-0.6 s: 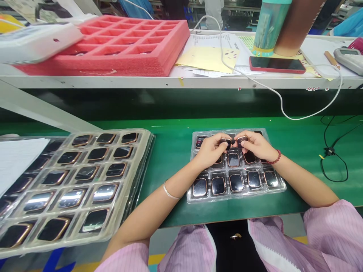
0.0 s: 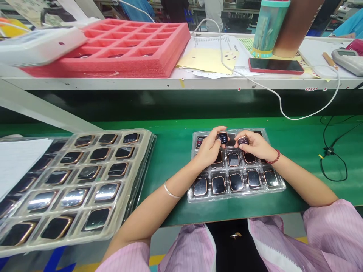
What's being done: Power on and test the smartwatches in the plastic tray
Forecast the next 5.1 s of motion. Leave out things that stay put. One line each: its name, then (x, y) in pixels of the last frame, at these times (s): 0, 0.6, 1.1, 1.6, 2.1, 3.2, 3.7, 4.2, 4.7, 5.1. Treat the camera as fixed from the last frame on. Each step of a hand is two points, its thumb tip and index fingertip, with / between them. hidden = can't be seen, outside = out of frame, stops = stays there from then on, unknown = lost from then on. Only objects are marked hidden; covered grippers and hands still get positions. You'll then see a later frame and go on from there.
left hand: (222, 141)/(226, 130) (226, 139)/(229, 137) (223, 134)/(227, 134) (228, 145)/(230, 134) (230, 141)/(231, 138) (227, 144)/(229, 136) (228, 145)/(228, 135) stops
right hand: (238, 146)/(236, 140) (240, 139)/(234, 139) (240, 138)/(235, 137) (240, 145)/(234, 138) (239, 141)/(235, 138) (240, 143)/(234, 134) (240, 146)/(234, 135) (241, 146)/(233, 135) (242, 143)/(235, 129) (241, 145)/(235, 131)

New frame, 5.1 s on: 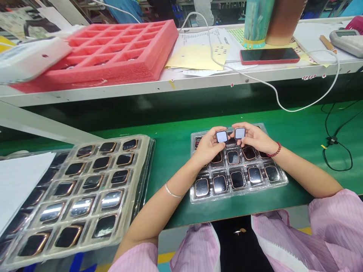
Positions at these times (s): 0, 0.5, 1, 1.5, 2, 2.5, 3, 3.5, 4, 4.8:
square rose-gold smartwatch: (240, 133) (240, 137) (239, 136) (240, 137) (242, 140) (241, 137) (242, 137) (244, 138) (243, 135) (239, 135)
left hand: (225, 146)/(226, 131) (226, 144)/(226, 132) (227, 143)/(227, 133) (228, 140)/(227, 139) (225, 136)/(226, 136) (227, 143)/(227, 132) (227, 146)/(227, 132) (224, 136)/(227, 134) (225, 141)/(228, 130) (225, 146)/(227, 129)
right hand: (239, 143)/(232, 129) (238, 143)/(232, 132) (238, 142)/(231, 133) (238, 138)/(232, 136) (237, 140)/(233, 139) (238, 144)/(234, 136) (239, 146)/(234, 137) (238, 139)/(237, 138) (239, 142)/(236, 135) (240, 144)/(233, 132)

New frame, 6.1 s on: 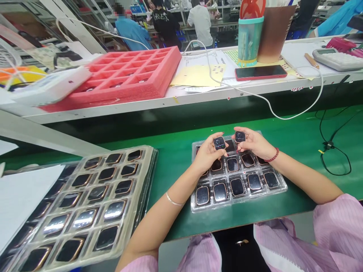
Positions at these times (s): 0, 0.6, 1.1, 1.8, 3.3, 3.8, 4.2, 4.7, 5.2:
square rose-gold smartwatch: (220, 143) (207, 134) (222, 143) (224, 146) (223, 148) (223, 145) (243, 230) (218, 171) (225, 146)
square rose-gold smartwatch: (240, 137) (247, 128) (241, 139) (241, 142) (239, 145) (241, 144) (240, 145) (239, 163) (254, 256)
left hand: (228, 150)/(223, 134) (198, 126)/(216, 132) (227, 151)/(227, 135) (227, 151)/(229, 138) (227, 150)/(228, 143) (225, 153)/(227, 139) (228, 243)/(253, 216) (220, 190)/(224, 165) (228, 154)/(229, 140)
right hand: (238, 145)/(235, 129) (250, 121)/(238, 131) (237, 148)/(234, 135) (236, 150)/(234, 141) (237, 148)/(231, 143) (238, 151)/(233, 144) (238, 151)/(233, 144) (243, 158)/(227, 157) unknown

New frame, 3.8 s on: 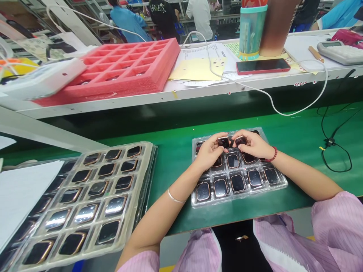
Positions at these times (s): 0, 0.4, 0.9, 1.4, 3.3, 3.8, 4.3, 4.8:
square rose-gold smartwatch: (223, 142) (244, 226) (218, 168) (225, 143) (224, 146) (223, 139) (222, 138) (224, 136)
square rose-gold smartwatch: (241, 141) (241, 142) (240, 160) (257, 252) hidden (240, 135) (239, 136) (237, 133)
left hand: (225, 150)/(227, 136) (230, 239)/(254, 213) (221, 186)/(224, 161) (228, 151)/(229, 137) (223, 165)/(229, 138) (228, 142)/(228, 134) (227, 144)/(227, 135) (225, 137)/(226, 125)
right hand: (238, 148)/(233, 141) (238, 148)/(233, 141) (244, 155)/(227, 153) unknown

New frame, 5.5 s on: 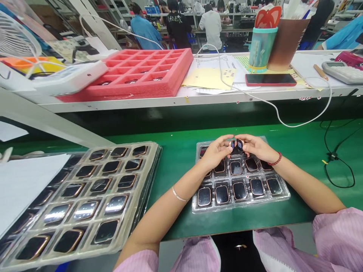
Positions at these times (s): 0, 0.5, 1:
square rose-gold smartwatch: (233, 145) (233, 144) (226, 143)

